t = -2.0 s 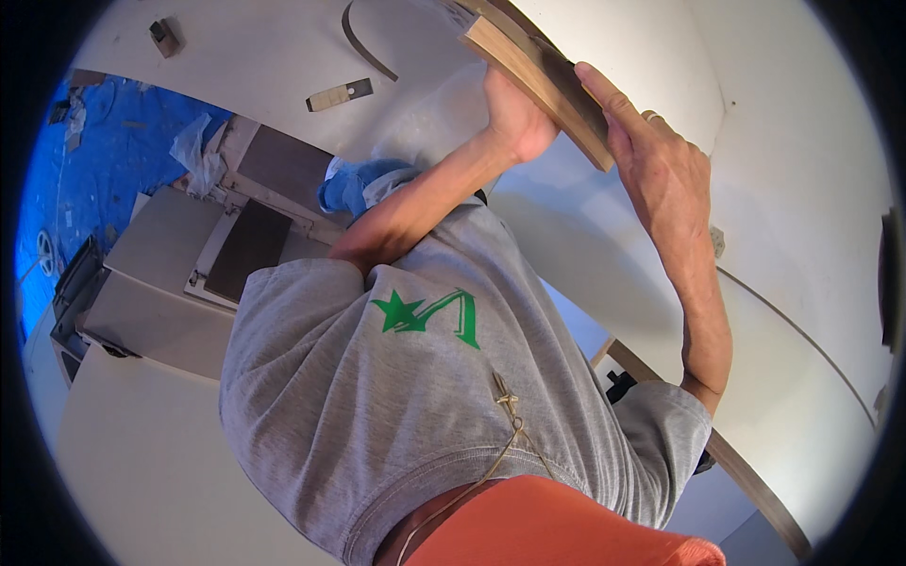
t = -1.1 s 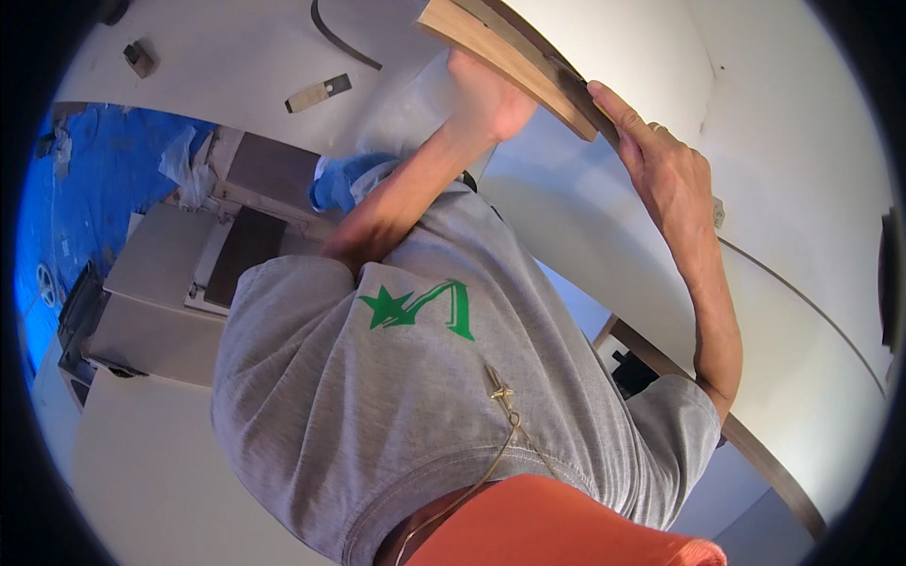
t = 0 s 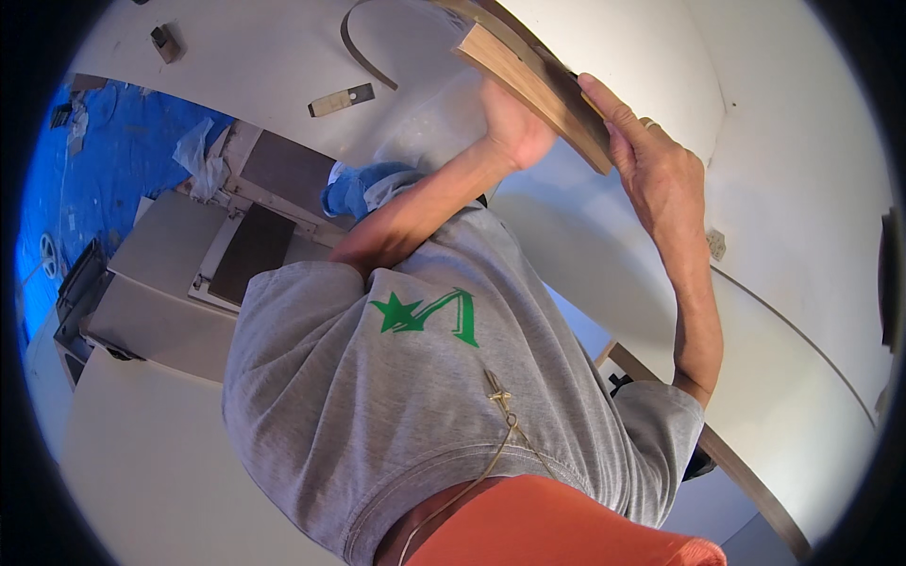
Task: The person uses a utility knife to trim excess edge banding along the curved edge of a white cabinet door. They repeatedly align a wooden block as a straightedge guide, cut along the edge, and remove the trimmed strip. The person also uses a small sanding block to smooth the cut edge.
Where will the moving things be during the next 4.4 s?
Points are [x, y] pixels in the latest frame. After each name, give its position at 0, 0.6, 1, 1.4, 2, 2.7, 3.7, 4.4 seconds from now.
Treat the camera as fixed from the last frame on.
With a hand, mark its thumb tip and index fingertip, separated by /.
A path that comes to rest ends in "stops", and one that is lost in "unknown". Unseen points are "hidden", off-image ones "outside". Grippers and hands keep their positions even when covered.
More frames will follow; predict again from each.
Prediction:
wooden block: [538, 93] [534, 92] [535, 95] [533, 94] [518, 80] [534, 97] stops
yellow and black utility knife: [575, 76] [571, 80] [593, 108] [580, 78] [549, 54] [573, 83] [567, 70] [575, 83]
right hand: [609, 127]/[588, 80] [609, 137]/[589, 89] [626, 159]/[607, 112] [619, 130]/[596, 81] [597, 112]/[566, 63] [612, 133]/[586, 85] [611, 124]/[584, 73] [617, 138]/[587, 87]

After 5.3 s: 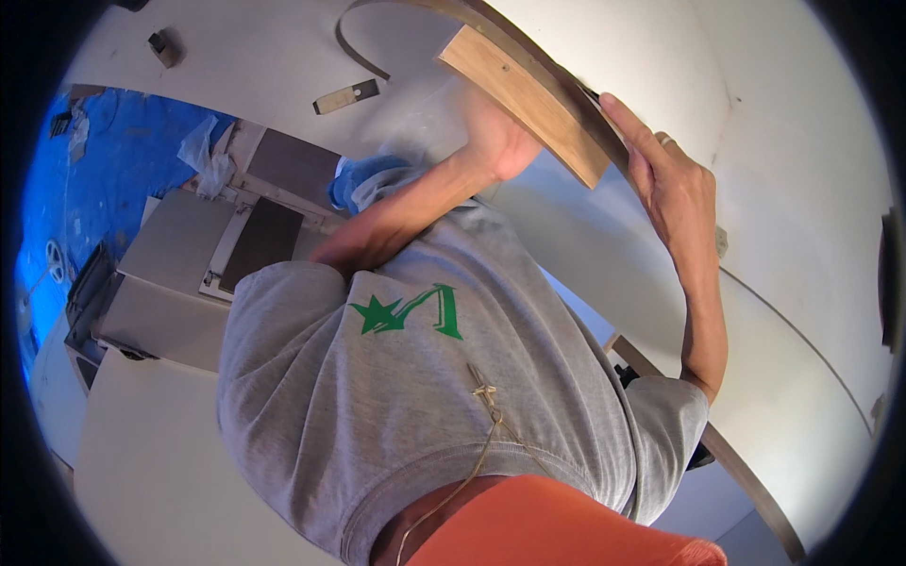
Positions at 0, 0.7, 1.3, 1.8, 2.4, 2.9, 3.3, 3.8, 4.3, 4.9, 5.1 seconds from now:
wooden block: [528, 102] [535, 111] [542, 118] stops
yellow and black utility knife: [595, 96] [579, 89] [587, 99] [592, 101] [600, 114] [631, 139] [594, 102] [612, 126] [604, 113] [582, 94] [589, 99]
right hand: [632, 150]/[609, 105] [620, 142]/[593, 95] [627, 147]/[600, 102] [628, 148]/[603, 105] [637, 163]/[616, 121] [659, 189]/[640, 147] [633, 153]/[610, 111] [641, 175]/[621, 132] [641, 165]/[621, 122] [623, 143]/[598, 101] [627, 149]/[601, 108]

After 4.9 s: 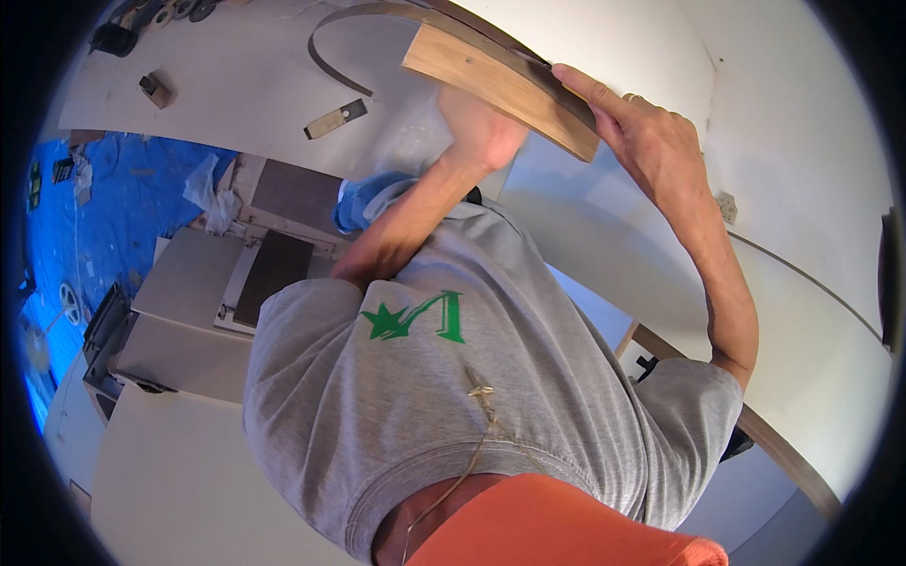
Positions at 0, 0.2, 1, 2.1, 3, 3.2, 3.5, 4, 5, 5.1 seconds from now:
wooden block: [504, 88] [508, 89] [511, 85] [411, 159] [408, 164] [418, 155] stops
yellow and black utility knife: [549, 67] [558, 71] [584, 102] [496, 228] [469, 276] [472, 255] [464, 208] [477, 192] [457, 102] [458, 99]
brown edge banding strip: [447, 24] [447, 24] [447, 24] [447, 24] [447, 24] [447, 24] [472, 48] [469, 38] outside outside
left hand: [458, 54]/[498, 37] [460, 55]/[503, 39] [461, 52]/[511, 39] [399, 130]/[401, 133] [395, 149]/[385, 147] [414, 136]/[418, 129] [424, 42]/[437, 36] [443, 32]/[433, 18] [497, 46]/[495, 35] [522, 41]/[509, 27]
right hand: [603, 110]/[566, 70] [608, 116]/[572, 77] [628, 146]/[602, 108] [490, 236]/[496, 225] [461, 285]/[466, 281] [462, 265]/[467, 260] [459, 221]/[464, 213] [472, 203]/[476, 191] [437, 106]/[470, 105] [436, 102]/[470, 102]

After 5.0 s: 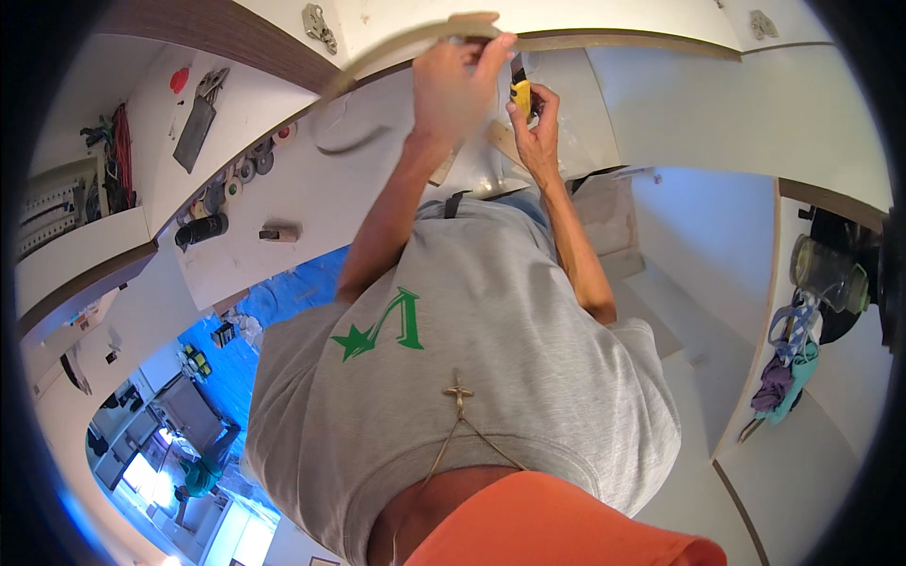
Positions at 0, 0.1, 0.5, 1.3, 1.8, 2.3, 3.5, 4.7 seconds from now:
yellow and black utility knife: [520, 92] [519, 90] [505, 82] [517, 65] hidden hidden [596, 62] [678, 63]
brown edge banding strip: [453, 25] [436, 9] [449, 47] [447, 81] [448, 67] [457, 63] [551, 49] [590, 36]
left hand: [505, 46]/[496, 39] [516, 30]/[498, 26] [470, 44]/[464, 40] [471, 85]/[465, 61] [489, 67]/[492, 47] [493, 64]/[491, 48] [543, 50]/[544, 50] [566, 39]/[563, 44]
right hand: [509, 105]/[530, 87] [506, 104]/[528, 85] [491, 91]/[517, 75] [494, 74]/[518, 60] [484, 61]/[496, 50] [487, 68]/[499, 55] [575, 45]/[574, 52] [671, 42]/[664, 45]

